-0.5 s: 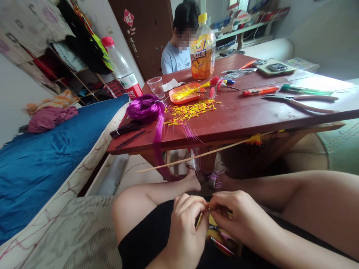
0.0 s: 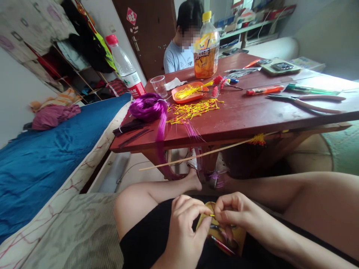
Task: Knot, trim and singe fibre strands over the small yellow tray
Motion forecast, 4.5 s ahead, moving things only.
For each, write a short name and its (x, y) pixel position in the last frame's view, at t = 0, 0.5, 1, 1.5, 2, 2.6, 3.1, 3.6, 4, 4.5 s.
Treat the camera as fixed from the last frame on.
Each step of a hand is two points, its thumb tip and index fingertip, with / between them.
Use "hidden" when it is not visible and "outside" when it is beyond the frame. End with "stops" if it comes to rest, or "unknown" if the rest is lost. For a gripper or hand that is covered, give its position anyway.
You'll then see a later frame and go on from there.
thin stem with yellow fibre strands: (212, 215) (212, 211) (212, 213) (214, 205) (212, 205) (211, 207) (212, 210) (213, 212) (212, 215) (212, 207)
left hand: (202, 213)/(207, 217) (202, 209)/(204, 216) (201, 211)/(204, 221) (207, 203)/(205, 206) (205, 206)/(202, 208) (204, 208)/(199, 210) (204, 211)/(199, 213) (209, 207)/(201, 205) (209, 210)/(203, 210) (205, 204)/(205, 217)
right hand: (210, 217)/(215, 222) (204, 209)/(208, 219) (209, 211)/(208, 221) (208, 209)/(209, 221) (212, 204)/(206, 212) (211, 207)/(206, 217) (212, 210)/(205, 217) (213, 215)/(208, 223) (213, 218)/(207, 227) (210, 215)/(211, 222)

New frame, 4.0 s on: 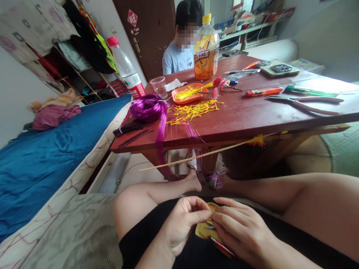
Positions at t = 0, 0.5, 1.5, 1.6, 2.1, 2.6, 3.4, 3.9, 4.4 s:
thin stem with yellow fibre strands: (211, 216) (212, 208) (210, 206) (212, 205) (211, 211) (208, 210) (212, 220) (211, 219) (213, 222)
left hand: (208, 211)/(202, 211) (204, 205)/(204, 218) (196, 207)/(200, 215) (197, 216)/(201, 220) (209, 217)/(217, 229) (204, 217)/(206, 214) (201, 210)/(203, 221) (201, 213)/(204, 226) (205, 215)/(205, 231)
right hand: (212, 219)/(206, 228) (210, 216)/(210, 223) (203, 206)/(207, 220) (203, 204)/(209, 219) (204, 211)/(207, 225) (203, 208)/(202, 218) (207, 218)/(212, 236) (211, 215)/(208, 226) (209, 220)/(218, 233)

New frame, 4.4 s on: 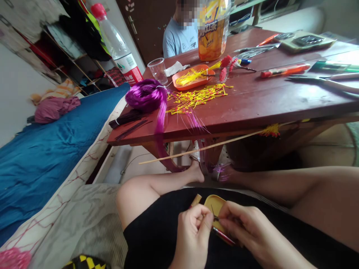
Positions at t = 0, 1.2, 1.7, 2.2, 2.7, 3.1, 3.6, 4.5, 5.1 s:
thin stem with yellow fibre strands: (215, 217) (213, 216) (212, 217) (214, 218) (216, 219) (213, 217) (208, 212) (212, 216) (217, 229)
left hand: (207, 210)/(207, 226) (205, 208)/(204, 223) (203, 206)/(205, 221) (202, 210)/(210, 228) (206, 209)/(208, 225) (200, 211)/(204, 225) (191, 206)/(194, 219) (195, 210)/(197, 224) (208, 216)/(214, 229)
right hand: (211, 215)/(221, 229) (212, 216)/(209, 221) (209, 217)/(207, 224) (210, 225)/(210, 231) (212, 216)/(214, 223) (212, 213)/(212, 216) (210, 231)/(205, 230) (213, 215)/(211, 212) (220, 224)/(206, 223)

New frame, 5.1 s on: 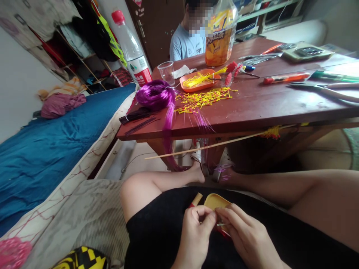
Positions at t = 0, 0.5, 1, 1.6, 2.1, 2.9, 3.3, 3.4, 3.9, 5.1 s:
wooden spool of red thread: (195, 202) (195, 202) (195, 202) (195, 202) hidden hidden (218, 225) (230, 245) hidden (224, 249)
thin stem with yellow fibre strands: (218, 222) (211, 205) (213, 207) (214, 207) hidden hidden hidden hidden hidden hidden
left hand: (210, 209)/(215, 222) (201, 204)/(205, 214) (201, 206)/(205, 213) (202, 209)/(207, 216) (190, 194)/(192, 190) (210, 241)/(215, 226) (241, 263)/(226, 238) outside/(231, 252) outside (224, 248)/(228, 256)
right hand: (222, 217)/(208, 216) (222, 215)/(209, 207) (222, 218)/(208, 213) (221, 219)/(207, 215) unknown

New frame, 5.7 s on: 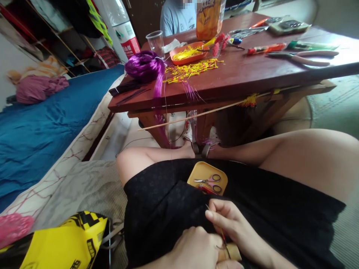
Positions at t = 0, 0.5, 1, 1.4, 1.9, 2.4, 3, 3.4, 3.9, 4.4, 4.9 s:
wooden spool of red thread: (228, 254) (232, 256) (234, 254) (219, 231) (178, 181) (155, 159) (178, 167) stops
green-handled needle tool: hidden hidden hidden hidden (245, 158) (258, 140) (229, 152) (223, 155) (213, 160) (207, 170) (204, 175)
thin stem with yellow fibre strands: (209, 208) (209, 203) (209, 199) (220, 181) (235, 157) (253, 139) (221, 151) (215, 155) (203, 162) (186, 167) (185, 171)
left hand: (236, 266)/(216, 262) outside/(213, 254) outside/(215, 250) (232, 242)/(218, 239) (176, 173)/(180, 170) (158, 154)/(161, 157) (168, 169)/(171, 166) (190, 158)/(192, 159) (195, 155)/(195, 165) (177, 154)/(175, 164) (178, 161)/(179, 172)
right hand: (198, 208)/(213, 221) (199, 204)/(212, 217) (199, 199)/(210, 214) (208, 193)/(218, 207) (232, 147)/(234, 150) (249, 134)/(255, 135) (218, 142)/(221, 145) (212, 145)/(215, 151) (204, 154)/(205, 159) (192, 173)/(189, 178) (211, 181)/(205, 184)

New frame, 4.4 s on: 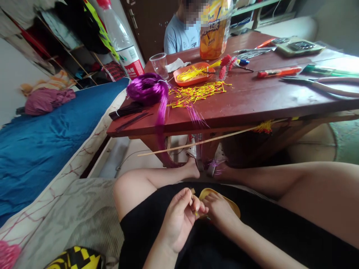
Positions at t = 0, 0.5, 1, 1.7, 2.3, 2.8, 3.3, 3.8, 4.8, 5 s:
small pink-handled scissors: (219, 217) (218, 218) (251, 216) (209, 211) (209, 213) (213, 206) (220, 210) (218, 215) (219, 210) (219, 210)
green-handled needle tool: (222, 211) (215, 208) (221, 228) (221, 228) (221, 228) (221, 228) hidden hidden hidden hidden
thin stem with yellow fibre strands: (197, 210) (196, 212) (195, 214) (203, 223) (202, 222) (209, 229) (217, 248) (212, 229) (210, 222) (211, 224)
left hand: (186, 189)/(183, 203) (186, 197)/(188, 211) (189, 203)/(187, 218) (196, 211)/(193, 224) (196, 208)/(197, 220) (194, 207)/(196, 211) (213, 230)/(222, 247) (213, 236)/(221, 258) (212, 230)/(208, 220) (211, 228)/(207, 228)
right hand: (201, 203)/(198, 209) (224, 214)/(217, 216) (235, 217)/(239, 217) (203, 211)/(211, 205) (200, 213)/(209, 208) (203, 202)/(210, 203) (205, 209)/(211, 207) (204, 212)/(212, 210) (208, 207)/(213, 208) (207, 207)/(213, 207)

